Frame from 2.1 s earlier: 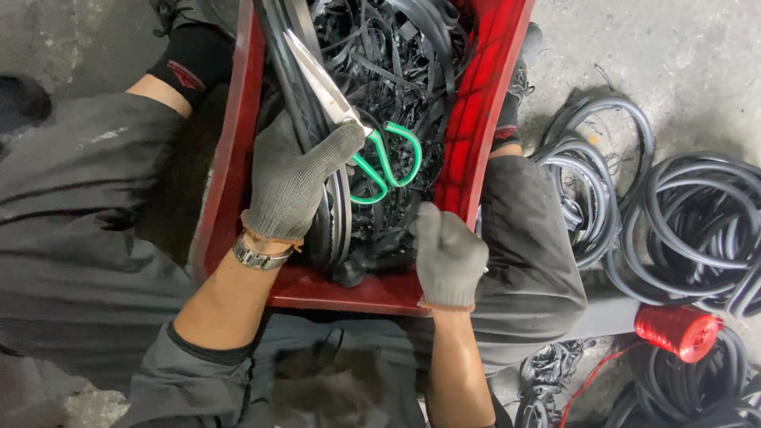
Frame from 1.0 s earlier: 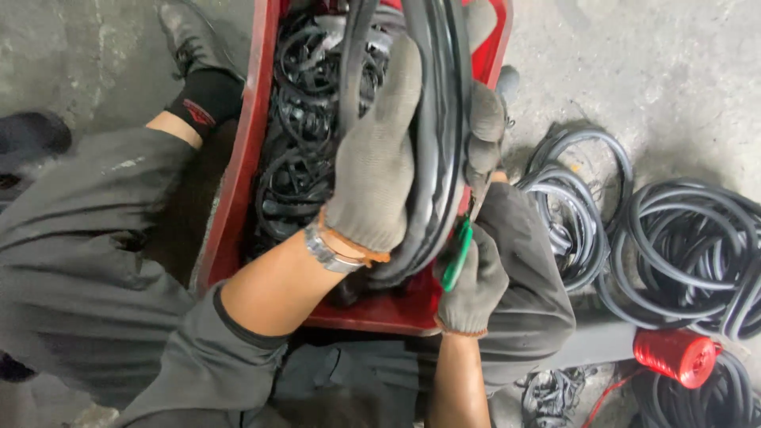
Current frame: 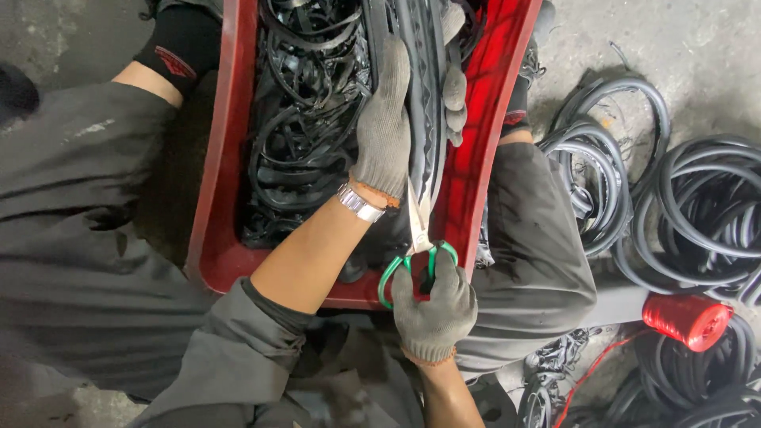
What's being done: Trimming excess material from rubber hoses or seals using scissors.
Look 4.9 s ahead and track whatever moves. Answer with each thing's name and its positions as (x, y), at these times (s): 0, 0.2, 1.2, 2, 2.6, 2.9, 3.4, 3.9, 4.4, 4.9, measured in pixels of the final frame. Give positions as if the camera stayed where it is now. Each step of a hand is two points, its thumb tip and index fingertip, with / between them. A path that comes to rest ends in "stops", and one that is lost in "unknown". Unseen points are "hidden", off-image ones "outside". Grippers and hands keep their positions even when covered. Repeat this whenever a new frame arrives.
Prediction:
green-handled scissors: (420, 244) (427, 235) (445, 242) (435, 240) (434, 233) (431, 229) (432, 226) (435, 255) (444, 244) (442, 243)
long black rubber seal loop: (423, 107) (435, 107) (436, 117) (428, 121) (432, 118) (424, 119) (426, 119) (433, 122) (444, 127) (444, 131)
left hand: (391, 44)/(452, 80) (404, 38)/(461, 72) (410, 51)/(471, 34) (398, 60)/(462, 43) (397, 74)/(465, 67) (395, 83)/(454, 80) (397, 94)/(456, 91) (395, 63)/(466, 45) (414, 79)/(484, 71) (417, 85)/(478, 79)
right hand: (401, 269)/(440, 247) (410, 259)/(446, 238) (434, 264)/(462, 244) (421, 261)/(455, 244) (419, 257)/(450, 242) (418, 253)/(442, 241) (420, 252)/(442, 239) (418, 276)/(444, 251) (427, 265)/(456, 250) (424, 263)/(446, 259)

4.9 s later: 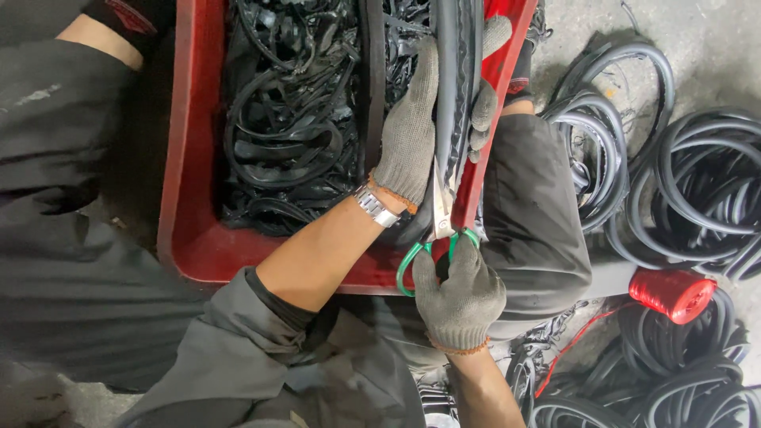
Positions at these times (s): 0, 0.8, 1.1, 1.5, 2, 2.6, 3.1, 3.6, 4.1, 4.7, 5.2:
green-handled scissors: (442, 227) (449, 240) (449, 236) (450, 233) (451, 218) (449, 220) (456, 205) (451, 219) (457, 221) (457, 254) (448, 246)
long black rubber seal loop: (453, 105) (445, 102) (447, 100) (453, 102) (453, 100) (457, 100) (452, 101) (459, 103) (450, 103) (483, 94) (463, 102)
left hand: (427, 48)/(496, 43) (409, 51)/(490, 48) (415, 58)/(492, 53) (421, 66)/(493, 64) (420, 79)/(490, 80) (423, 76)/(492, 79) (425, 84)/(491, 87) (423, 90)/(498, 90) (406, 75)/(492, 69) (467, 73)/(470, 3) (436, 47)/(497, 96)
right hand: (423, 248)/(446, 244) (438, 265)/(460, 248) (435, 261)/(459, 246) (433, 258)/(455, 248) (434, 244)/(456, 241) (432, 245)/(457, 241) (440, 231)/(464, 229) (432, 241)/(459, 242) (442, 244)/(465, 236) (440, 276)/(470, 260) (433, 269)/(455, 254)

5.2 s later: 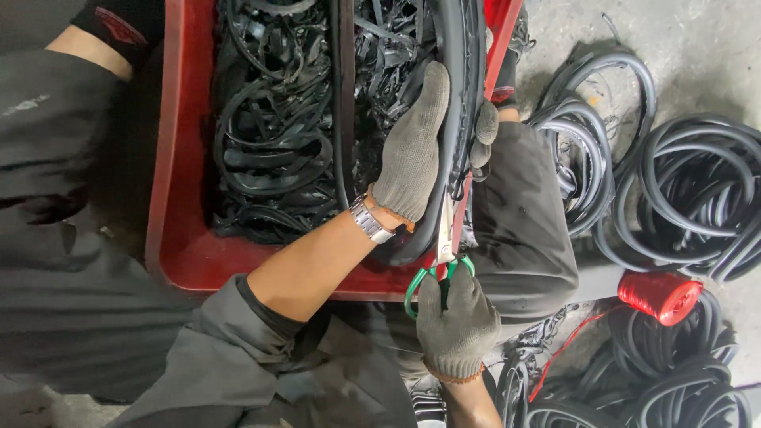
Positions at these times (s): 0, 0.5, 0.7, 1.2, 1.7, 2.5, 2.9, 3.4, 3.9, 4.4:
green-handled scissors: (445, 253) (443, 245) (443, 241) (443, 230) (442, 232) (453, 227) (457, 230) (456, 219) (457, 232) (453, 243)
long black rubber seal loop: (459, 113) (452, 117) (451, 116) (448, 116) (446, 117) (445, 115) (455, 115) (452, 114) (454, 114) (486, 88)
left hand: (432, 60)/(492, 107) (422, 72)/(479, 55) (422, 79)/(473, 110) (421, 85)/(475, 104) (416, 84)/(475, 82) (416, 92)/(473, 82) (426, 107)/(477, 110) (425, 110)/(474, 98) (392, 36)/(470, 53) outside
right hand: (430, 276)/(452, 261) (428, 268)/(448, 259) (427, 265)/(448, 256) (428, 254)/(447, 247) (424, 256)/(447, 249) (441, 252)/(459, 241) (444, 256)/(462, 248) (440, 242)/(460, 243) (443, 251)/(458, 246) (430, 264)/(464, 260)

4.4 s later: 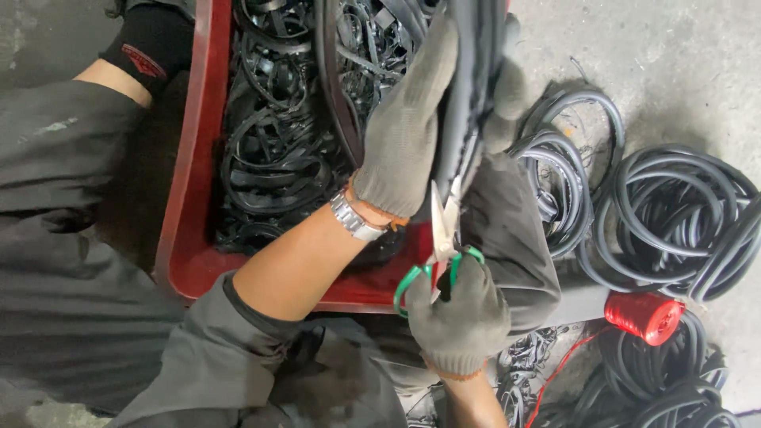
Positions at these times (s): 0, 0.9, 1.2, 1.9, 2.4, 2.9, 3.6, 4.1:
green-handled scissors: (442, 250) (417, 215) (423, 215) (422, 223) (419, 217) (426, 218) (428, 226) (427, 219)
long black rubber seal loop: (464, 107) (419, 106) (421, 107) (429, 117) stops
left hand: (439, 30)/(496, 16) (399, 67)/(438, 51) (403, 63)/(434, 53) (408, 113)/(441, 100) (401, 109)/(436, 99) (400, 108)/(435, 96) (406, 122)/(438, 120) (406, 124)/(434, 107)
right hand: (421, 270)/(453, 265) (400, 232)/(424, 230) (410, 235)/(430, 237) (402, 244)/(430, 237) (400, 239)/(426, 235) (413, 240)/(432, 237) (415, 252)/(443, 237) (413, 243)/(445, 227)

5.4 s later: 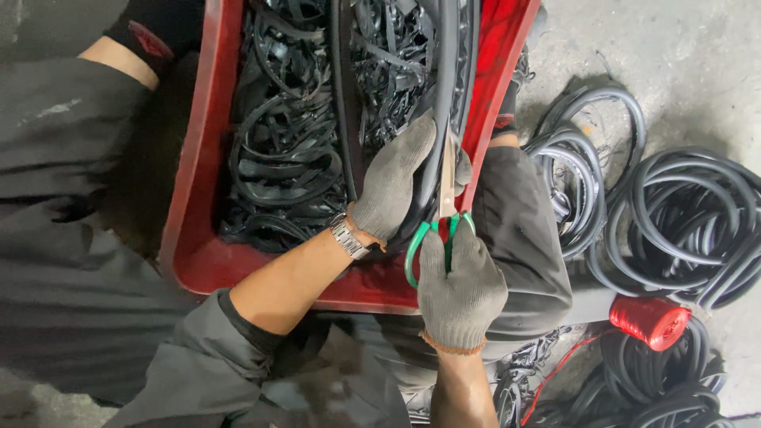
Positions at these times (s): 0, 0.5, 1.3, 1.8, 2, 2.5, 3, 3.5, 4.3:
green-handled scissors: (447, 207) (451, 252) (432, 221) (426, 218) (429, 220) (434, 229) (437, 226) (431, 220) (431, 228)
long black rubber seal loop: (449, 107) (488, 106) (455, 109) (447, 109) (443, 109) (443, 108) (451, 108) stops
left hand: (423, 123)/(457, 130) (497, 44)/outside (436, 70)/(469, 33) (424, 67)/(457, 28) (423, 83)/(452, 82) (422, 74)/(453, 75) (428, 82)/(464, 56) (422, 87)/(461, 86) (426, 104)/(459, 91)
right hand: (431, 233)/(458, 213) (430, 272)/(455, 255) (410, 243)/(445, 222) (404, 241)/(432, 226) (409, 242)/(437, 230) (421, 251)/(438, 243) (420, 245)/(442, 238) (414, 240)/(442, 226) (414, 249)/(435, 243)

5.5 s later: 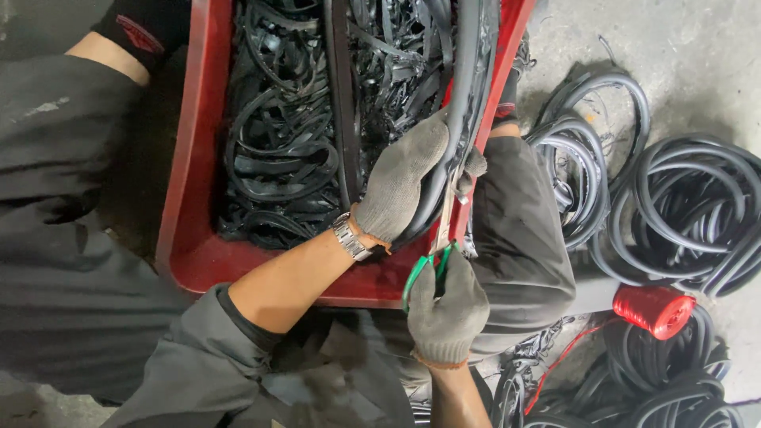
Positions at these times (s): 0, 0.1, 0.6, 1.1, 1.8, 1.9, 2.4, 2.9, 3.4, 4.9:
green-handled scissors: (441, 239) (439, 244) (440, 223) (448, 204) (464, 240) (464, 244) (441, 218) (440, 214) (441, 209) (430, 241)
long black rubber seal loop: (464, 109) (466, 110) (461, 111) (460, 105) (496, 104) (510, 103) (473, 93) (468, 91) (467, 96) (456, 110)
left hand: (438, 131)/(473, 116) (438, 131)/(468, 111) (434, 130)/(461, 112) (436, 124)/(466, 113) (474, 25)/(502, 11) (497, 50)/outside (457, 37)/(491, 14) (454, 46)/(483, 10) (452, 44)/(488, 23) (433, 102)/(472, 79)
right hand: (426, 262)/(441, 252) (426, 266)/(443, 254) (419, 244)/(444, 237) (427, 229)/(455, 219) (445, 262)/(470, 248) (442, 264)/(474, 245) (422, 239)/(443, 231) (423, 235)/(448, 223) (418, 230)/(444, 232) (414, 263)/(439, 248)

